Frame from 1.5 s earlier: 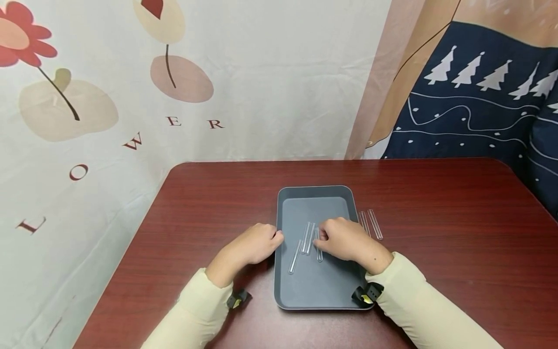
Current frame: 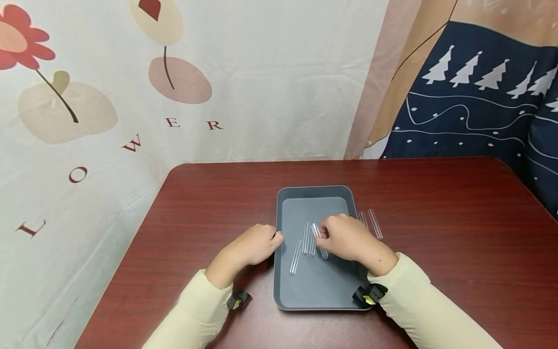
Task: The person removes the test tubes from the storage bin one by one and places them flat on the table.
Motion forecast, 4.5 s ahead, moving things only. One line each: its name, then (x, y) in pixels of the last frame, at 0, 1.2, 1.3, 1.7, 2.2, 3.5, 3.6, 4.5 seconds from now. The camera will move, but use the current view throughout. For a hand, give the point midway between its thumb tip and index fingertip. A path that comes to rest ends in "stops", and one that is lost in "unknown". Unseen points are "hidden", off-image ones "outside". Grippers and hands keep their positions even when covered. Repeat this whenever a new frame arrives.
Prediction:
clear glass test tube: (320, 240) (322, 231) (323, 229) (332, 225) (339, 222) (361, 217) (363, 216) (377, 216)
right hand: (316, 241) (318, 231) (317, 231) (326, 226) (334, 223) (355, 218) (357, 217) (372, 217)

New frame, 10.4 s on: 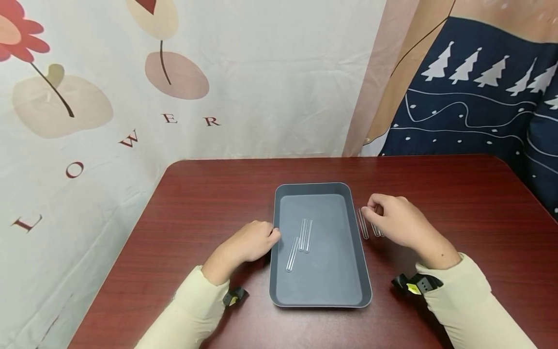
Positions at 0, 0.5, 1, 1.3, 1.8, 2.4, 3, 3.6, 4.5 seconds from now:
right hand: (360, 215) (352, 217) (340, 220) (334, 221) (324, 222) (312, 225) (306, 227) (302, 227) (302, 230)

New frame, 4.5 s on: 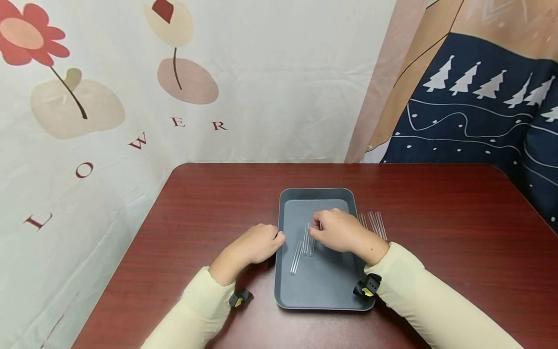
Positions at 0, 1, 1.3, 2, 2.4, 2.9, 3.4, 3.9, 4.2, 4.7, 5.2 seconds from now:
clear glass test tube: (312, 240) (310, 240) (310, 240) (315, 240) (317, 241) (317, 240) (321, 232) (324, 229) (325, 227) (333, 225) (339, 220)
right hand: (307, 233) (308, 238) (308, 239) (311, 242) (313, 242) (314, 241) (319, 234) (322, 230) (323, 230) (329, 227) (336, 222)

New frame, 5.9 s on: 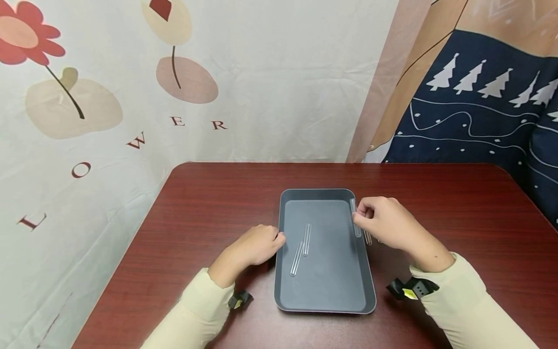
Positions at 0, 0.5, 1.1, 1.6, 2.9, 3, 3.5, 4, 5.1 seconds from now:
clear glass test tube: (356, 218) (368, 219) (378, 222) (382, 223) (391, 226) stops
right hand: (351, 220) (364, 221) (375, 223) (376, 224) (389, 228) (389, 228) (388, 230) stops

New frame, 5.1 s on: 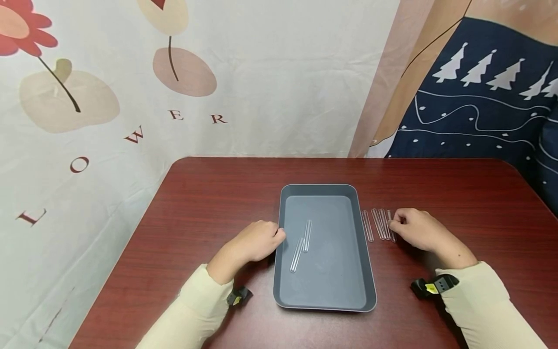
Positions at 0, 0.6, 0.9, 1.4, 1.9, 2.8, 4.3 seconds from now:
right hand: (387, 226) (387, 226) (388, 226) (386, 223) (380, 219) (367, 216) (314, 220)

